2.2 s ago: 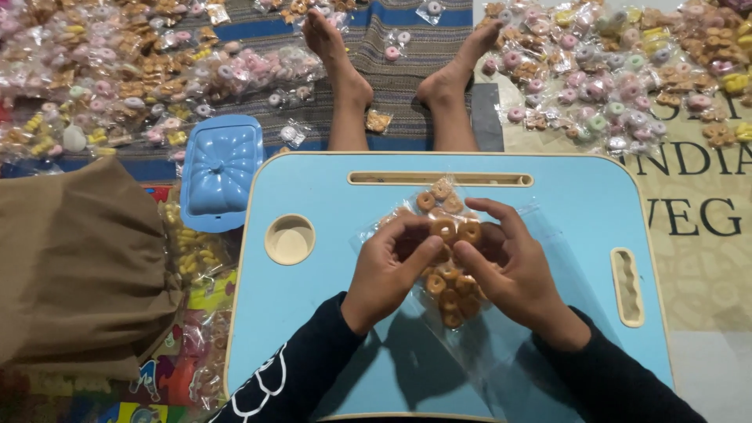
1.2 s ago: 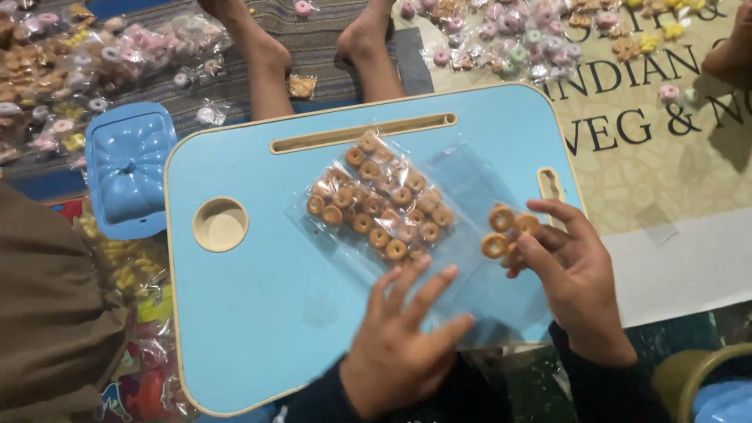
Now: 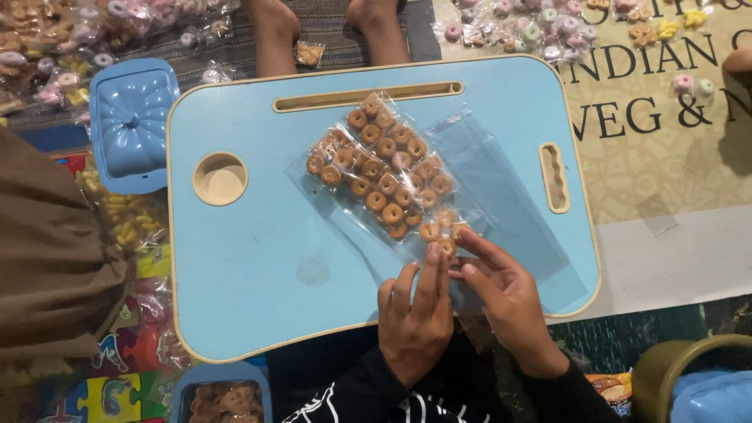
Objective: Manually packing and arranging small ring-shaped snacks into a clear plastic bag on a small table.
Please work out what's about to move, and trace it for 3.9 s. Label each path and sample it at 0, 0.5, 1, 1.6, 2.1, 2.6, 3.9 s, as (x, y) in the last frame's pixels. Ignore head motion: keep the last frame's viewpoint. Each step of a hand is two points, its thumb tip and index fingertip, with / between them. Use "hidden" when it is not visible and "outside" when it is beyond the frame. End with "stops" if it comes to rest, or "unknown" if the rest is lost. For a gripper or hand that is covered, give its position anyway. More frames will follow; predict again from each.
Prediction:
small wrapped packet of four ring snacks: (444, 233) (430, 240) (404, 220) (378, 206) (378, 207) (366, 198) (355, 195)
left hand: (436, 279)/(440, 252) (440, 272)/(437, 246) (445, 278)/(445, 249) (443, 287)/(446, 257) (443, 297)/(443, 260) (443, 299)/(442, 259) (444, 307)/(435, 264)
right hand: (467, 273)/(460, 233) (453, 257)/(452, 245) (438, 268)/(434, 227) (423, 254)/(401, 214) (433, 257)/(403, 222) (415, 263)/(387, 225) (401, 263)/(375, 225)

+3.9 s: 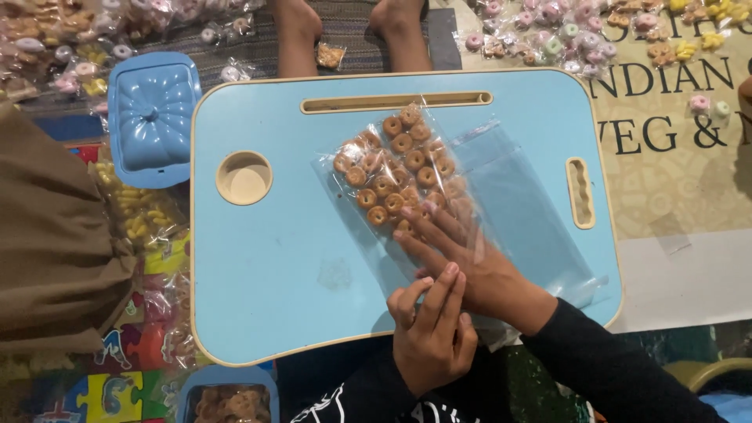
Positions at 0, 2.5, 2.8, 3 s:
small wrapped packet of tan snacks: hidden (205, 351) (320, 225) (383, 209)
left hand: (466, 319)/(460, 275) (197, 353)/(207, 321) (319, 239)/(308, 196) (379, 229)/(365, 178)
right hand: (421, 271)/(399, 232) (563, 261)/(548, 250) (557, 264)/(545, 242) (525, 262)/(512, 243)

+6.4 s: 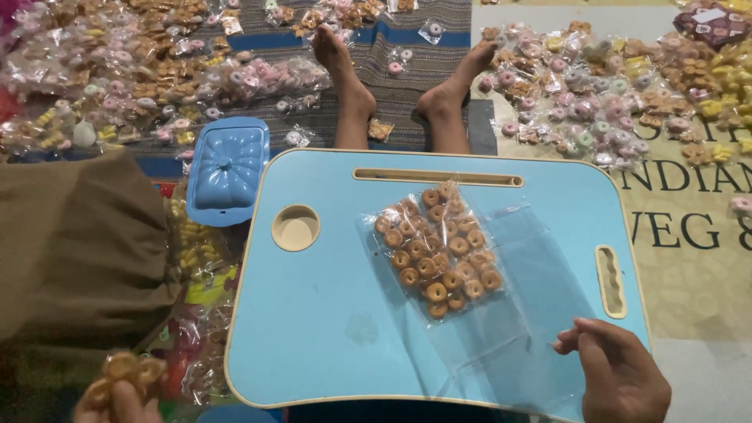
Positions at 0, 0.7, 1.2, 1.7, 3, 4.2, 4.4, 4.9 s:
small wrapped packet of four ring snacks: (125, 380) (428, 235) (424, 230) (411, 228) (425, 219) (420, 230) (421, 231) (416, 235)
left hand: (135, 385)/(124, 376) (426, 255)/(417, 218) (426, 247)/(412, 207) (415, 236)/(403, 207) (417, 251)/(396, 191) (414, 237)/(411, 217) (415, 239)/(407, 216) (412, 246)/(406, 236)
right hand: (586, 343)/(579, 331) (451, 272)/(458, 215) (449, 240)/(444, 218) (440, 294)/(449, 295) (449, 230)/(435, 204) (430, 250)/(425, 224) (431, 248)/(432, 243) (432, 255)/(415, 227)

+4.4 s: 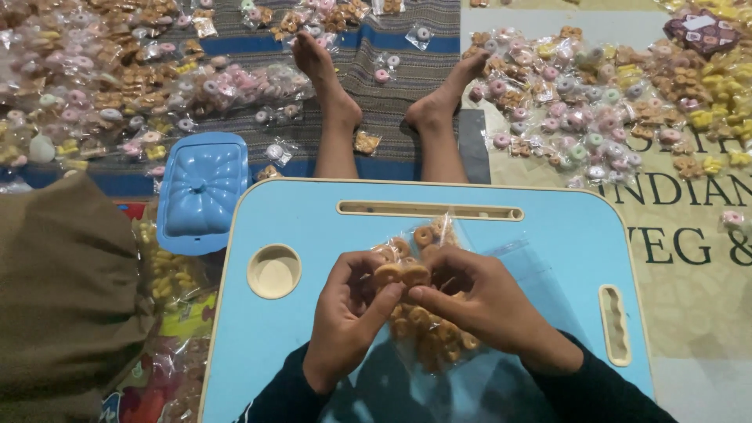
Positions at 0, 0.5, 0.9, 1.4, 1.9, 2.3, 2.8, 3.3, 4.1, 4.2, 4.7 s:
small wrapped packet of four ring snacks: (402, 277) (395, 282) (394, 269) (382, 264) (397, 272) (392, 268) (389, 274) (396, 267) (404, 278) (394, 275) (397, 269)
left hand: (394, 290)/(385, 259) (390, 299)/(384, 292) (382, 314)/(381, 270) (369, 274)/(370, 247) (387, 295)/(386, 244) (375, 274)/(377, 255) (384, 298)/(378, 291) (358, 284)/(358, 244) (392, 289)/(389, 274) (385, 286)/(379, 277) (406, 316)/(370, 242)
right hand: (412, 297)/(414, 287) (414, 303)/(395, 265) (412, 277)/(403, 240) (402, 295)/(394, 257) (431, 264)/(421, 245) (418, 283)/(410, 245) (435, 282)/(407, 260) (428, 290)/(415, 254) (416, 302)/(412, 241) (429, 273)/(417, 241) (422, 275)/(413, 222)

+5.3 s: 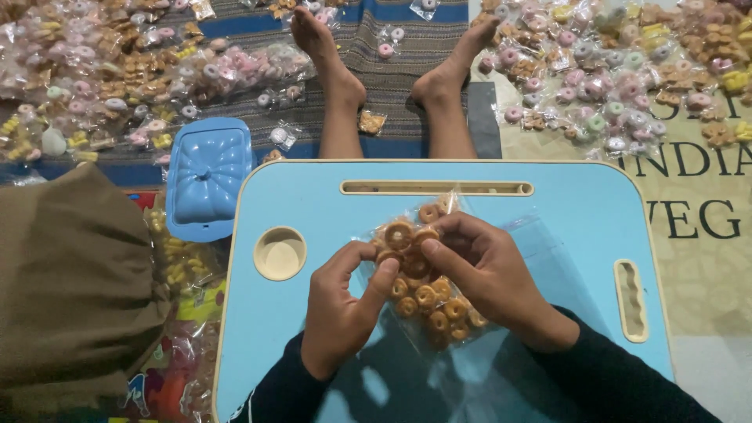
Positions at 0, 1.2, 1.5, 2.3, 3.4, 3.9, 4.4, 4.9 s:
small wrapped packet of four ring snacks: (407, 248) (412, 262) (401, 251) (407, 254) (413, 250) (420, 252) (412, 244) (418, 238)
left hand: (390, 268)/(393, 266) (408, 288)/(395, 227) (399, 270)/(386, 230) (360, 262)/(373, 221) (402, 275)/(406, 253) (406, 278)/(406, 253) (383, 264)/(388, 249) (405, 283)/(394, 233)
right hand: (428, 253)/(419, 241) (431, 245)/(426, 223) (438, 236)/(422, 225) (440, 265)/(434, 210) (437, 256)/(433, 217) (432, 264)/(422, 253) (443, 264)/(417, 246) (439, 260)/(432, 195)

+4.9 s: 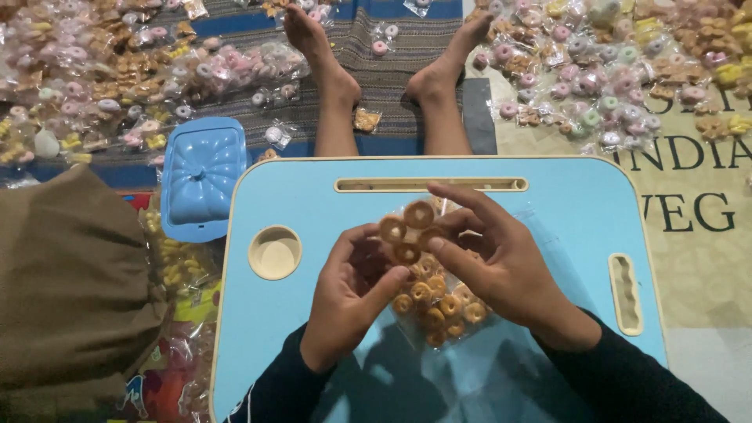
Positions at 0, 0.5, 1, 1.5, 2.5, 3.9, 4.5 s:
small wrapped packet of four ring snacks: (411, 231) (420, 273) (407, 252) (395, 242) (506, 327) (430, 339) (417, 325)
left hand: (399, 277)/(387, 228) (416, 298)/(415, 262) (391, 271)/(394, 245) (375, 260)/(375, 242) (459, 404)/(471, 387) (458, 411)/(467, 383) outside/(460, 395)
right hand: (433, 254)/(425, 188) (421, 268)/(424, 192) (422, 261)/(411, 248) (417, 263)/(407, 250) (523, 353)/(527, 328) (456, 394)/(438, 371) (440, 392)/(415, 345)

